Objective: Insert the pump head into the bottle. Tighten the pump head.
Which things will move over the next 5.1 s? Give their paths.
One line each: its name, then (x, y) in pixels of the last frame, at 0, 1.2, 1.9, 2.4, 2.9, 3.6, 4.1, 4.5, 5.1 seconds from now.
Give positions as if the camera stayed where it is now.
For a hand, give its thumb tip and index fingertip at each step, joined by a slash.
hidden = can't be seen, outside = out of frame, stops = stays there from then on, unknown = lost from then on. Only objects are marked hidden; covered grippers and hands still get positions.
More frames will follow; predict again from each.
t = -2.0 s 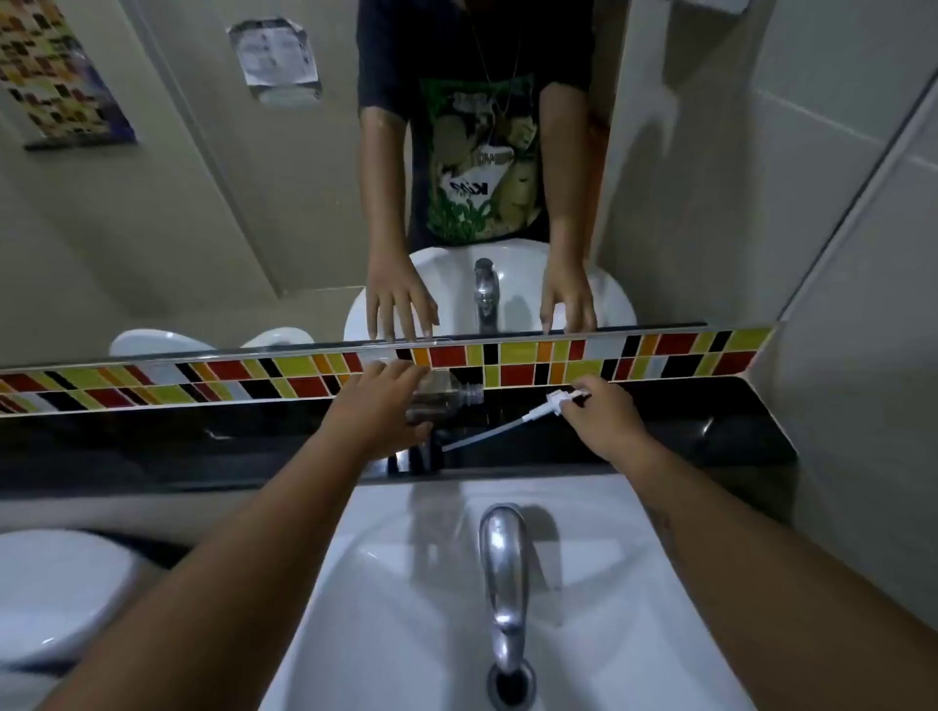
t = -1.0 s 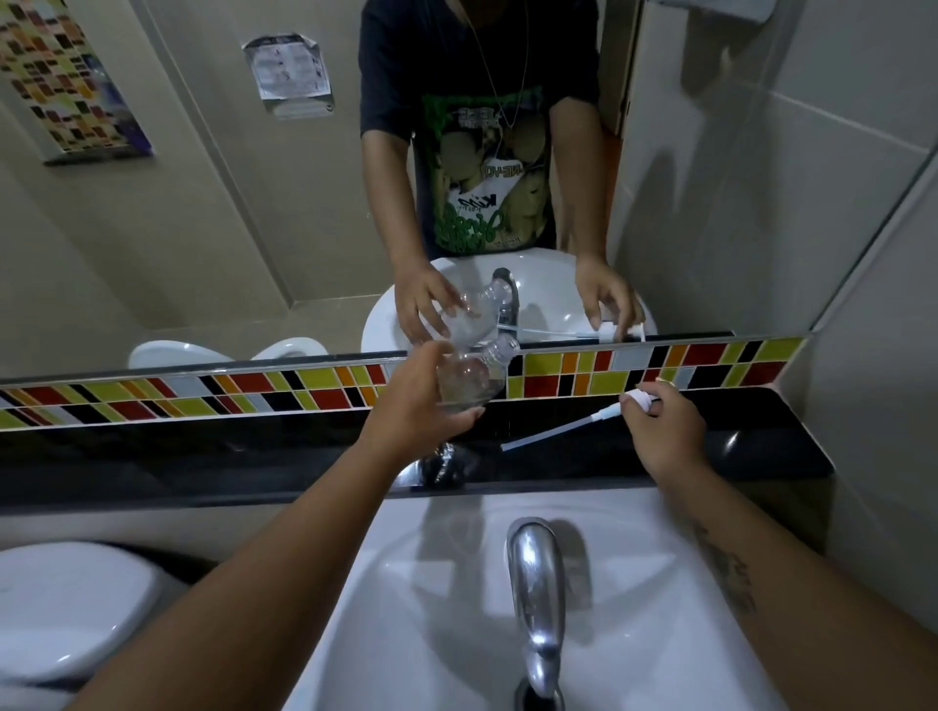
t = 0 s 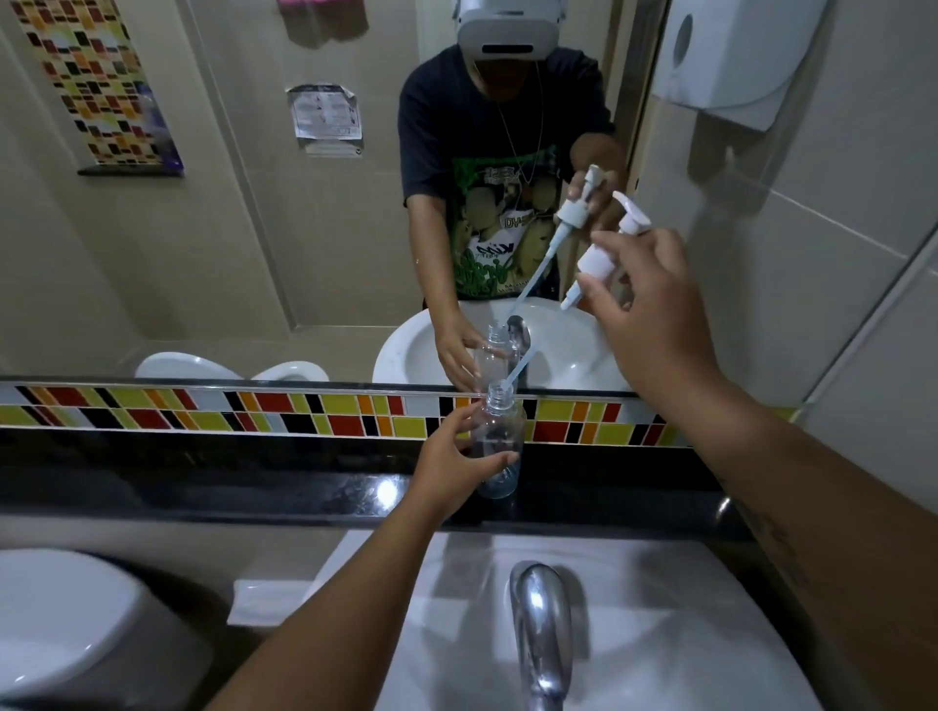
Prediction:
clear plastic soap bottle: (498, 441) (505, 445) (509, 447) (547, 445) stops
white pump head with tube: (595, 264) (512, 374) (515, 379) (515, 379) (560, 376) stops
left hand: (515, 457)/(486, 405) (523, 456)/(496, 401) (526, 468)/(495, 411) (563, 469)/(537, 421) stops
right hand: (586, 276)/(595, 236) (522, 392)/(506, 362) (512, 439)/(538, 382) (553, 432)/(564, 388) (551, 387)/(555, 369) (556, 386)/(543, 369) (548, 387)/(550, 372) (555, 391)/(550, 372) (559, 387)/(547, 363)

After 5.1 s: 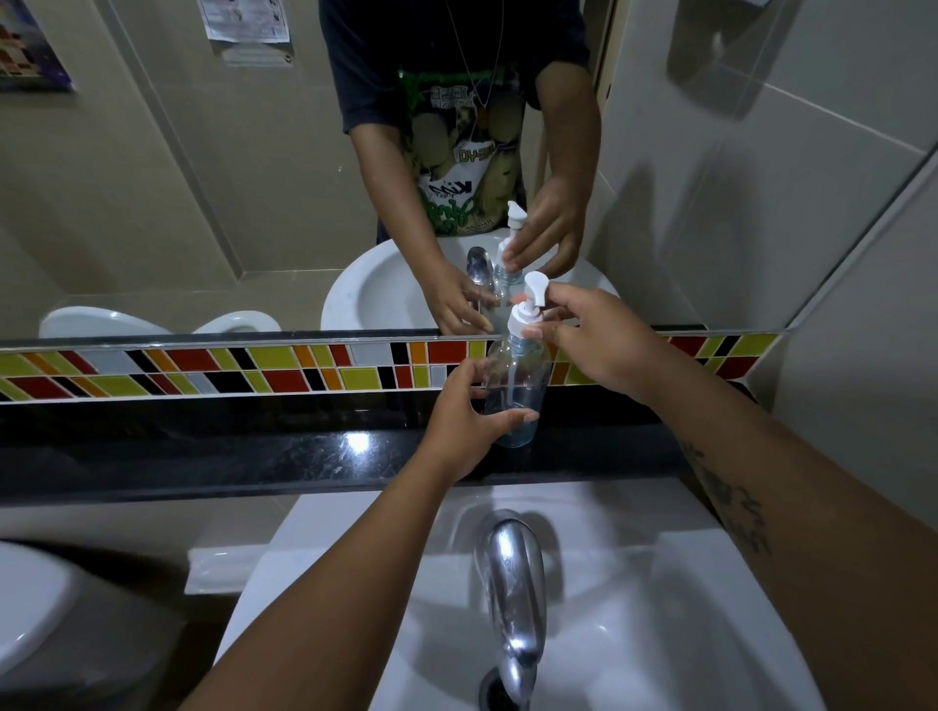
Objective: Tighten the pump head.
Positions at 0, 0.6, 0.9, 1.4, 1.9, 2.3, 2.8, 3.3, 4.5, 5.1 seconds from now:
left hand: (534, 410)/(505, 368) (535, 414)/(502, 370) (535, 414)/(504, 369) (535, 414)/(503, 366) (536, 413)/(505, 367) (536, 413)/(504, 370) (536, 412)/(504, 369) (536, 411)/(504, 370) (528, 418)/(491, 353) (536, 413)/(512, 359)
right hand: (526, 324)/(511, 296) (504, 340)/(526, 312) (518, 341)/(514, 301) (518, 335)/(509, 299) (519, 332)/(516, 292) (503, 337)/(522, 308) (505, 339)/(529, 308) (507, 333)/(529, 307) (519, 330)/(507, 305) (517, 331)/(512, 308)

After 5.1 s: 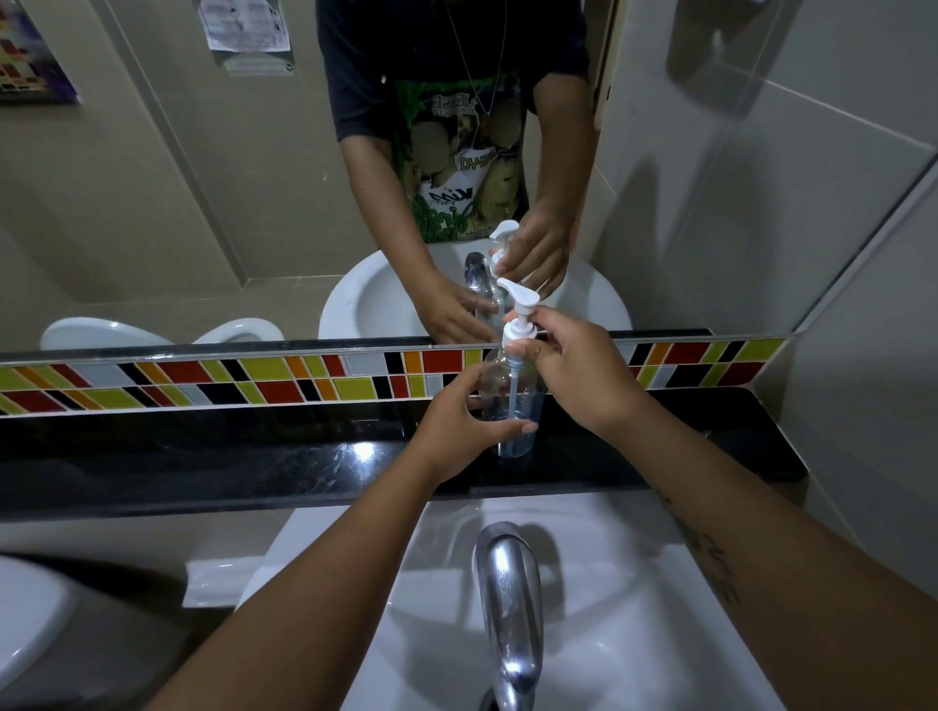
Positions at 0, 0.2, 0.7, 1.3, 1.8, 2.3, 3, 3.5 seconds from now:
clear plastic soap bottle: (513, 402) (512, 402) (511, 401) (511, 399) (512, 400) (512, 400) (510, 399) (484, 391)
left hand: (533, 424)/(508, 368) (538, 423)/(511, 366) (533, 404)/(496, 338) (530, 400)/(497, 341) (526, 402)/(497, 343) (530, 406)/(493, 331) (495, 440)/(470, 385) (467, 427)/(450, 394)
right hand: (511, 341)/(507, 316) (513, 340)/(510, 315) (504, 337)/(505, 301) (510, 297)/(517, 283) (532, 307)/(502, 298) (537, 321)/(533, 239) (517, 435)/(527, 383) (493, 426)/(511, 379)

